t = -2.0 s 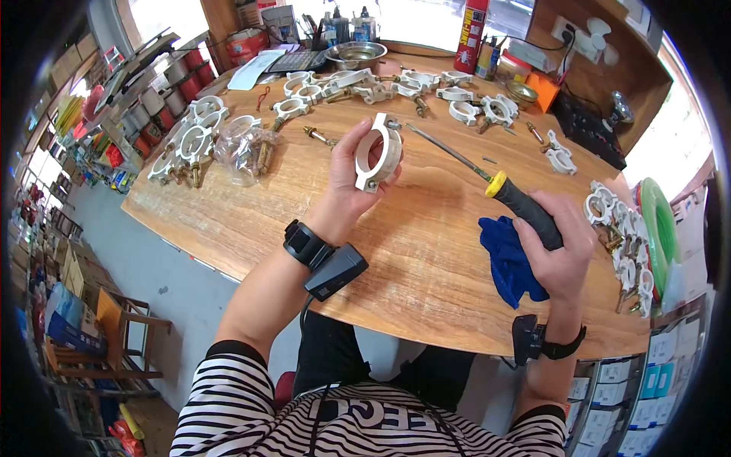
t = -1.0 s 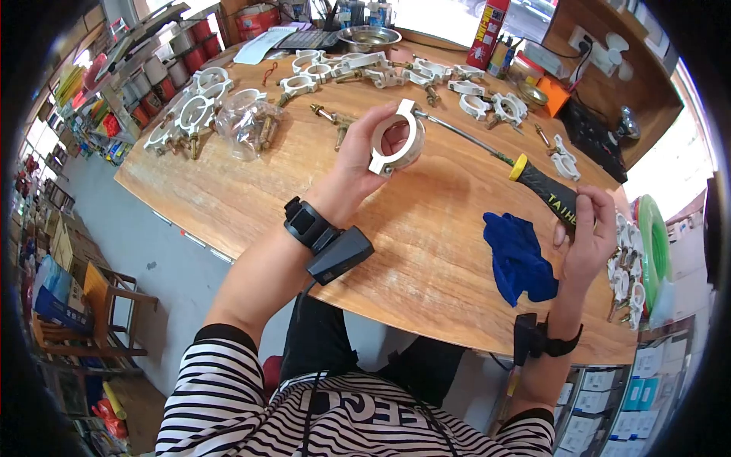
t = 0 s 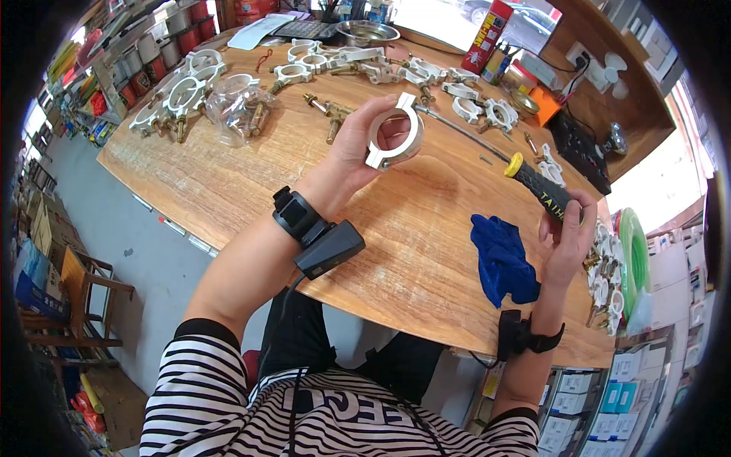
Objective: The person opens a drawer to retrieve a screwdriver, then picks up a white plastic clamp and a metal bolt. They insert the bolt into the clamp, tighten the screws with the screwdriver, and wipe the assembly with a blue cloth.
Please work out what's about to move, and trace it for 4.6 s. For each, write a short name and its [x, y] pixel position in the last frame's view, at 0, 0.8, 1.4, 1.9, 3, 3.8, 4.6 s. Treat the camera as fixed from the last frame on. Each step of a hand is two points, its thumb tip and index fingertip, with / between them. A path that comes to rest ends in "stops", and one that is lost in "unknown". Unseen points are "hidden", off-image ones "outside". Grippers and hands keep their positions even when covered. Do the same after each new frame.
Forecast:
white plastic pipe clamp with bolt: [395, 131] [388, 126] [394, 112] [393, 123] [392, 123] [398, 128] [400, 130]
black and yellow screwdriver: [517, 168] [505, 186] [498, 182] [499, 187] [509, 165] [515, 168] [516, 166]
left hand: [390, 96]/[406, 105] [382, 84]/[414, 96] [382, 71]/[397, 91] [389, 84]/[400, 93] [383, 83]/[397, 93] [387, 87]/[403, 98] [392, 88]/[407, 101]
right hand: [561, 204]/[570, 189] [516, 216]/[541, 186] [502, 217]/[520, 202] [520, 213]/[525, 205] [577, 209]/[576, 189] [573, 204]/[568, 190] [586, 208]/[582, 185]

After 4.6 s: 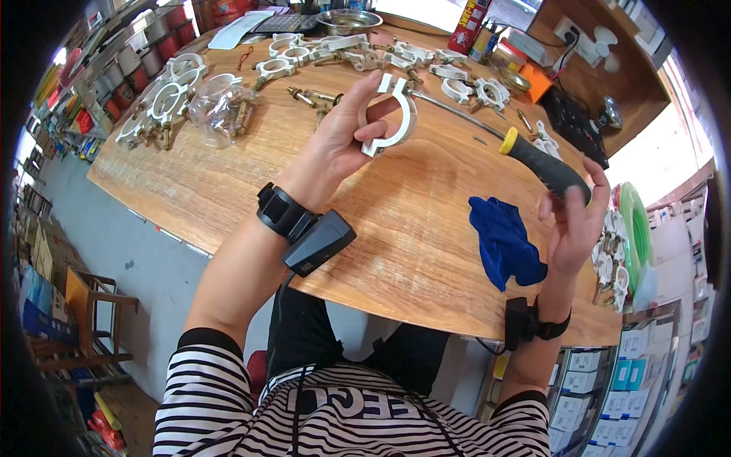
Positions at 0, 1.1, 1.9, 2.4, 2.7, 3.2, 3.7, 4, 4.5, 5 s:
white plastic pipe clamp with bolt: [387, 115] [392, 119] [396, 121] [398, 120] [396, 115] [405, 123] [413, 115] stops
black and yellow screwdriver: [512, 144] [517, 149] [520, 150] [524, 148] [521, 146] [530, 157] [536, 151] [535, 157] [539, 161] [525, 151]
left hand: [375, 73]/[392, 85] [379, 77]/[393, 86] [381, 80]/[397, 88] [383, 79]/[401, 88] [376, 73]/[401, 80] [392, 79]/[410, 90] [407, 93]/[417, 85] [427, 118]/[432, 95] [427, 123]/[435, 101] [403, 93]/[412, 84]
right hand: [588, 185]/[582, 161] [575, 180]/[571, 157] [583, 187]/[581, 163] [610, 185]/[594, 157] [589, 179]/[582, 155] [584, 184]/[584, 166] [585, 170]/[580, 155] [575, 165]/[564, 156] [575, 178]/[565, 165] [583, 175]/[573, 158]

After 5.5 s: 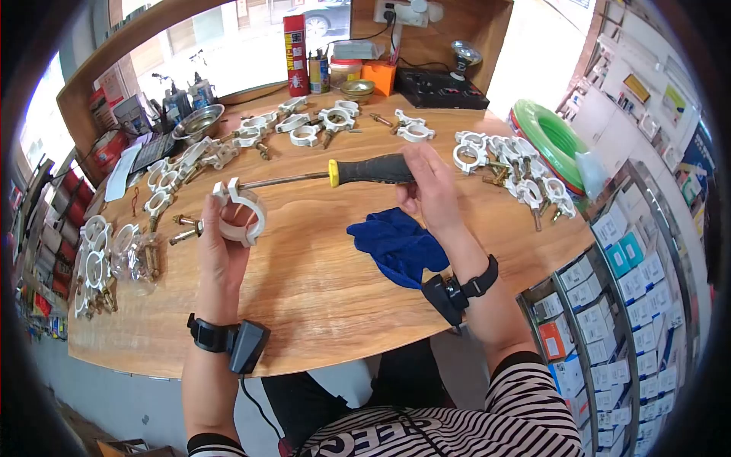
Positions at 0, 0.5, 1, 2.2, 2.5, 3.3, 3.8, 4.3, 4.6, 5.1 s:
right hand: [403, 161]/[399, 151] [395, 166]/[397, 141] [405, 164]/[396, 147] [397, 165]/[390, 153] [397, 166]/[392, 149] [395, 166]/[386, 163] [391, 166]/[387, 145] [392, 179]/[389, 158] [393, 172]/[392, 156] [391, 173]/[388, 157]

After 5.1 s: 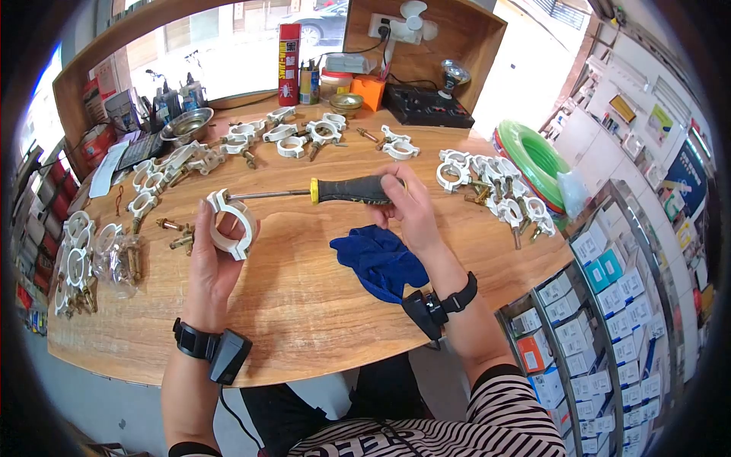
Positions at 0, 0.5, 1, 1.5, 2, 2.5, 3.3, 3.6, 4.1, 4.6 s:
white plastic pipe clamp with bolt: [230, 225] [233, 226] [240, 228] [245, 231] [297, 293] [325, 347] [384, 416] [350, 431] [294, 442] outside
black and yellow screwdriver: [319, 191] [359, 166] [400, 182] [395, 189] stops
blue cloth: [378, 262] [378, 262] [378, 262] [380, 265] [488, 291] [424, 377] [415, 424] [337, 408] [330, 394] outside
left hand: [203, 205]/[221, 198] [206, 205]/[226, 198] [207, 206]/[235, 200] [203, 207]/[240, 202] [233, 261]/[296, 253] [265, 318]/[313, 315] [373, 392]/[397, 386] [329, 409]/[362, 394] [265, 418]/[297, 411] outside/[355, 448]
right hand: [378, 190]/[376, 174] [429, 159]/[418, 162] [425, 196]/[434, 187] [403, 249]/[410, 247] [537, 264]/[518, 237] [456, 319]/[435, 351] [429, 343]/[424, 362] [357, 404]/[350, 393] [331, 391]/[334, 387] [403, 407]/[392, 419]

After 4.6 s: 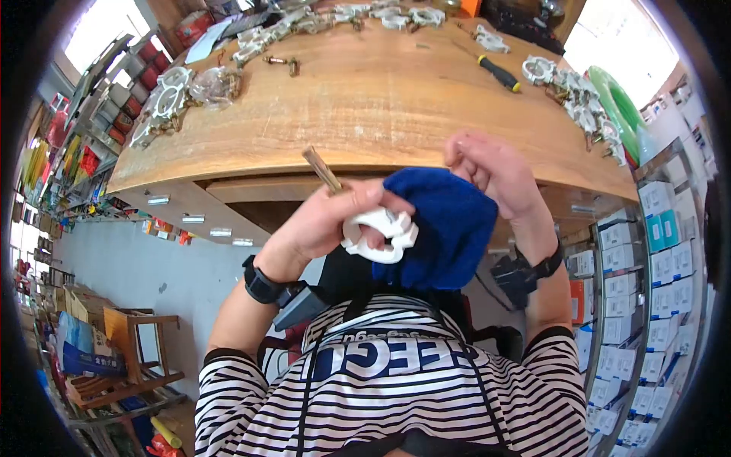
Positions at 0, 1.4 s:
white plastic pipe clamp with bolt: [378, 234] [427, 64]
blue cloth: [442, 228] [469, 77]
left hand: [376, 188]/[403, 214] [385, 12]/[437, 34]
right hand: [465, 149]/[452, 164] [434, 56]/[437, 53]

